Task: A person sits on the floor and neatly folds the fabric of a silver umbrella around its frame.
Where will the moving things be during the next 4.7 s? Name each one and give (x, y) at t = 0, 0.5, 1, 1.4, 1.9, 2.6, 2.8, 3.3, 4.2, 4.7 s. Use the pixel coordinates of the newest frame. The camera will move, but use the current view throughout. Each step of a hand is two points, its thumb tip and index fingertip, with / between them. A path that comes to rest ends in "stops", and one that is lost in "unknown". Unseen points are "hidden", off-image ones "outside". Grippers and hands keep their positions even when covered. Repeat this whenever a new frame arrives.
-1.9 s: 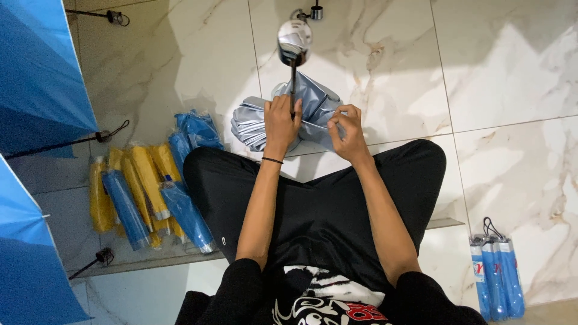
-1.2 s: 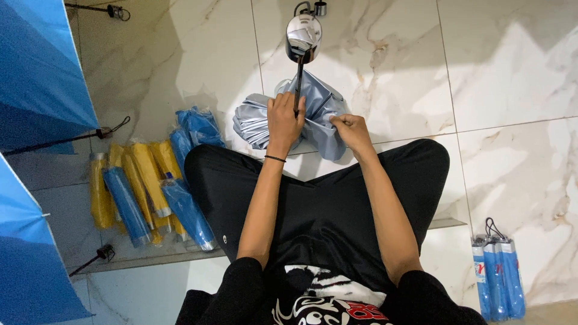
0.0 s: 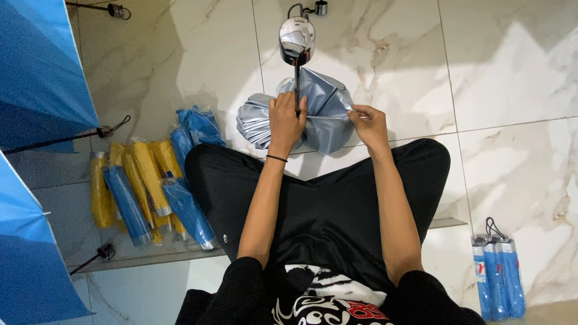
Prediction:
left hand: (306, 97)/(299, 108) (305, 97)/(298, 108) (304, 97)/(298, 108) (305, 97)/(298, 108) (305, 96)/(298, 107) (319, 105)/(302, 115) (316, 104)/(300, 114) stops
right hand: (348, 112)/(350, 109) (347, 112)/(352, 110) (353, 118)/(350, 109) (336, 131)/(343, 131) (335, 133)/(332, 116) (363, 104)/(359, 108) (367, 103)/(361, 108) (358, 113)/(356, 114) (356, 114)/(354, 118) (357, 105)/(355, 119)

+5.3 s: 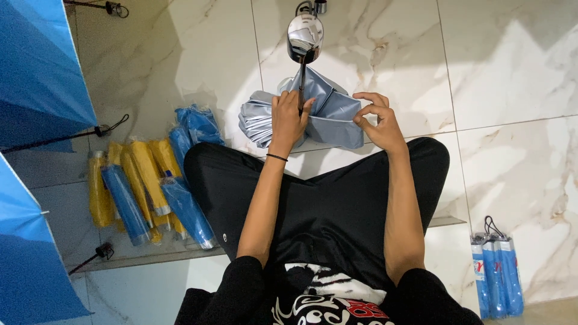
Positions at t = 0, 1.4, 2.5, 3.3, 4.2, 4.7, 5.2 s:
left hand: (315, 100)/(302, 108) (317, 103)/(306, 107) (321, 103)/(306, 107) (320, 102)/(306, 107) (311, 105)/(303, 106) (323, 104)/(317, 110) (311, 100)/(309, 108)
right hand: (351, 116)/(354, 119) (319, 124)/(316, 100) (370, 116)/(354, 99) (310, 134)/(310, 126) (295, 148)/(299, 139) (295, 166)/(292, 147) (339, 118)/(330, 110)

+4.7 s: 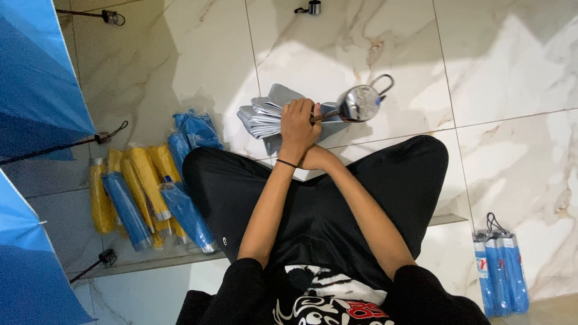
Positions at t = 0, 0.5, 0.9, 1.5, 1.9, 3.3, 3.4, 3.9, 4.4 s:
left hand: (319, 106)/(313, 112) (307, 102)/(305, 109) (309, 103)/(305, 110) (306, 99)/(304, 108) (308, 102)/(304, 110) (305, 98)/(302, 104) (305, 100)/(303, 105) (328, 115)/(320, 104) (324, 115)/(322, 112)
right hand: (293, 168)/(290, 149) (335, 119)/(326, 111) (349, 114)/(347, 113) (357, 114)/(349, 113) (358, 121)/(356, 122) (361, 123)/(362, 106) (360, 120)/(358, 106) (330, 116)/(327, 110) (329, 121)/(331, 111)

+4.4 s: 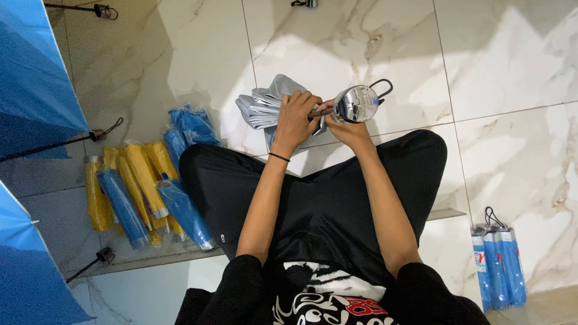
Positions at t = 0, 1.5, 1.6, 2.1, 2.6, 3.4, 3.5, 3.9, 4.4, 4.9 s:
silver and blue folding umbrella: (296, 110) (290, 113) (290, 113) (294, 112) (294, 112) (293, 111) (295, 110) (295, 111) (305, 109) (339, 86)
left hand: (321, 111)/(320, 107) (301, 95)/(299, 102) (299, 95)/(297, 102) (309, 99)/(303, 104) (309, 100)/(302, 104) (314, 96)/(302, 107) (317, 99)/(306, 109) (331, 108)/(318, 112) (357, 134)/(344, 116) (354, 158)/(354, 163)
right hand: (327, 116)/(329, 106) (357, 102)/(354, 102) (363, 104)/(357, 102) (352, 96)/(353, 97) (322, 132)/(322, 130) (304, 127)/(309, 112) (306, 126)/(311, 112) (306, 125)/(314, 113) (316, 115)/(322, 111) (352, 92)/(355, 91)

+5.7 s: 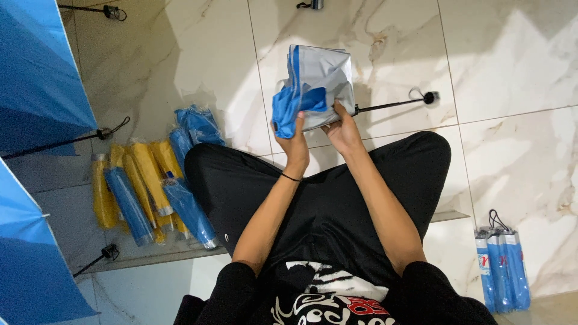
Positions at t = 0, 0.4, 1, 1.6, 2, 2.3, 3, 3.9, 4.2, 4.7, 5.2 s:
silver and blue folding umbrella: (321, 93) (321, 93) (327, 93) (318, 95) (341, 91) (329, 102) (328, 108) (328, 106) (340, 89) (343, 90) (351, 89)
left hand: (304, 114)/(281, 108) (276, 118)/(258, 115) (326, 127)/(301, 110) (308, 114)/(290, 108) (312, 115)/(299, 101) (299, 111)/(299, 107) (300, 110)/(300, 109) (284, 111)/(284, 105) (339, 139)/(330, 126) (331, 131)/(335, 133) (335, 130)/(328, 130)
right hand: (336, 100)/(328, 98) (337, 101)/(332, 100) (347, 98)/(341, 105) (332, 103)/(322, 102) (352, 95)/(353, 95) (343, 99)/(345, 99) (342, 103)/(344, 102) (345, 97)/(344, 98) (361, 87)/(349, 87) (366, 87)/(351, 88) (378, 87)/(361, 84)

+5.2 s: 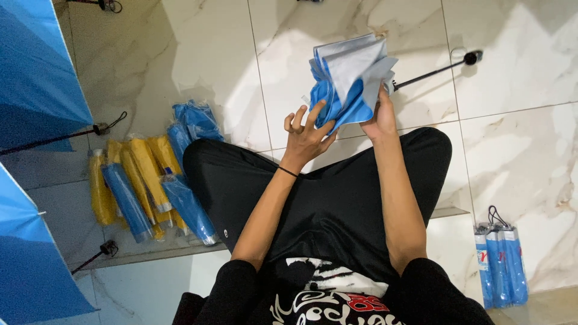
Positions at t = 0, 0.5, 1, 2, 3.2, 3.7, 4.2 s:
silver and blue folding umbrella: (353, 83) (351, 87) (341, 95) (316, 113) (311, 102) (306, 120) (305, 135)
left hand: (336, 125)/(329, 126) (328, 117)/(320, 122) (309, 118)/(315, 114) (284, 96)/(294, 104) (329, 105)/(331, 99) (326, 72)/(315, 15) (377, 13)/(381, 22)
right hand: (380, 81)/(363, 78) (378, 82)/(362, 85) (356, 83)/(367, 94) (333, 93)/(329, 102) (322, 110)/(325, 109) (316, 116)/(314, 108) (306, 129)/(306, 126)

